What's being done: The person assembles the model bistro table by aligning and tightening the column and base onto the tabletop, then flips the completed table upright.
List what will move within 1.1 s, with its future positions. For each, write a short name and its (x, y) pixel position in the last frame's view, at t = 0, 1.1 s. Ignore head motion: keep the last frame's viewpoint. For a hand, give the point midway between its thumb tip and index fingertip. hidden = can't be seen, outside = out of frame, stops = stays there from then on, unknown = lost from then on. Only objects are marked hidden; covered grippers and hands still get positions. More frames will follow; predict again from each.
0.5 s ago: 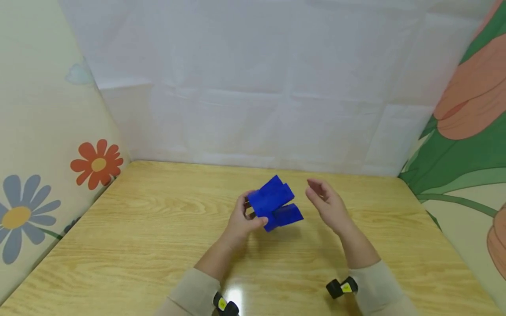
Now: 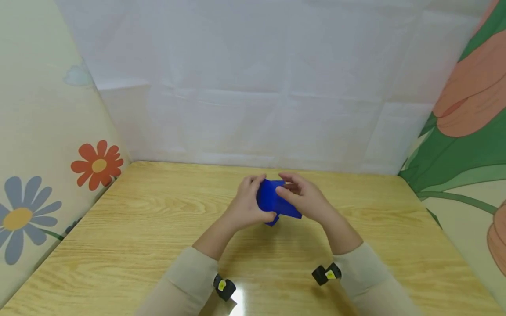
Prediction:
right hand: (261, 181) (275, 189)

